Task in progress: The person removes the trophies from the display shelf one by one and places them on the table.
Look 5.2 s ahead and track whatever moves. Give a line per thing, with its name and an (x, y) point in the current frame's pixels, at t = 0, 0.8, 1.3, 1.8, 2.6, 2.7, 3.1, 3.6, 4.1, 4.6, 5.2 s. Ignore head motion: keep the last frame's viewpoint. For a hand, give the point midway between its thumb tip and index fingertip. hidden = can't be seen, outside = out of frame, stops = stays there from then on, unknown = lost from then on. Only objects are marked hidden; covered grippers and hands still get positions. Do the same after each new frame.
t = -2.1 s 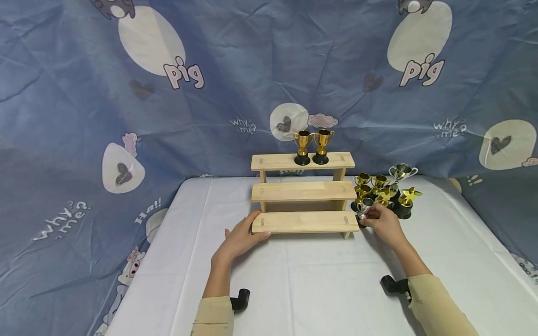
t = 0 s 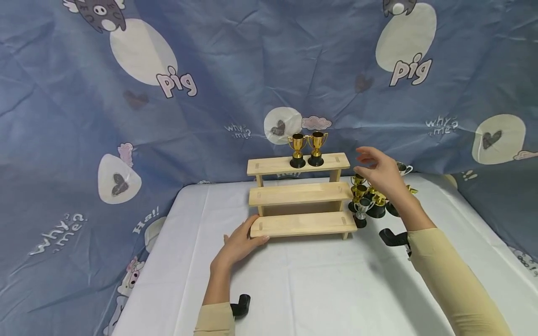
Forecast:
gold trophy cup: (317, 148) (317, 148) (317, 148) (316, 149) (323, 150) (325, 151) (334, 152) (341, 157) (350, 166) (358, 176) (368, 183)
right hand: (349, 159) (326, 143) (314, 135) (308, 137) (315, 138) (317, 139) (327, 140) (334, 144) (343, 153) (351, 164) (362, 172)

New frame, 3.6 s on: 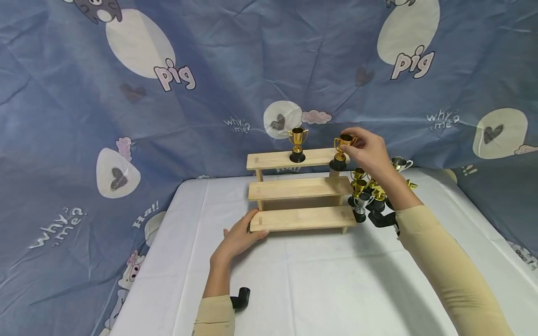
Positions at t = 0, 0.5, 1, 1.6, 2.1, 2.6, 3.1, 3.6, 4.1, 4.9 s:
gold trophy cup: (341, 152) (350, 161) (358, 171) (367, 178) (377, 182) (387, 181) (389, 187) (384, 198) (383, 203) (381, 210)
right hand: (334, 139) (343, 148) (351, 159) (362, 167) (371, 169) (380, 169) (384, 177) (379, 187) (377, 192) (375, 200)

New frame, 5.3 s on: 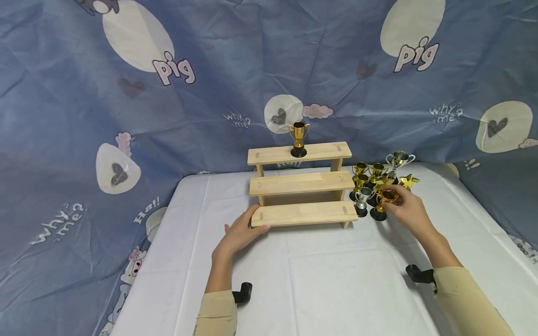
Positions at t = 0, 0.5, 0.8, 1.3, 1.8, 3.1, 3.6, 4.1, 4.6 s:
right hand: (376, 195) (378, 192) (376, 186) (362, 175) (342, 166) (309, 139) (299, 132) (292, 130) (292, 130)

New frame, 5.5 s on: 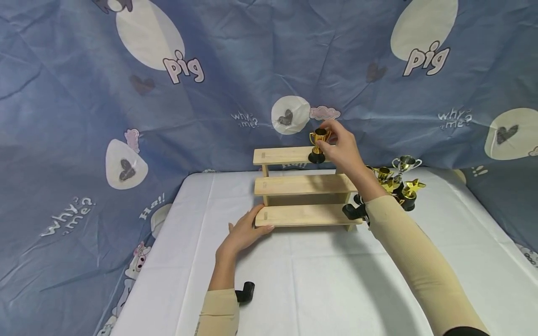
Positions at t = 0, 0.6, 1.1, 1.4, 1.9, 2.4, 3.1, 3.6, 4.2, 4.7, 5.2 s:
gold trophy cup: (319, 146) (332, 148) (345, 156) (351, 159) (363, 166) (372, 171) (385, 178) (400, 182) (412, 184) (421, 187) (414, 198)
right hand: (313, 134) (327, 137) (339, 144) (348, 147) (359, 155) (369, 160) (382, 166) (398, 170) (410, 172) (420, 176) (411, 187)

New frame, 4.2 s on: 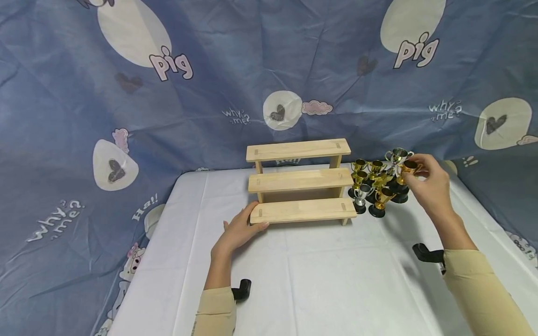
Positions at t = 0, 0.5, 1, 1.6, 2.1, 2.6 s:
gold trophy cup: (404, 177) (413, 179) (407, 190) (397, 199) stops
right hand: (402, 165) (412, 168) (403, 180) (395, 189) stops

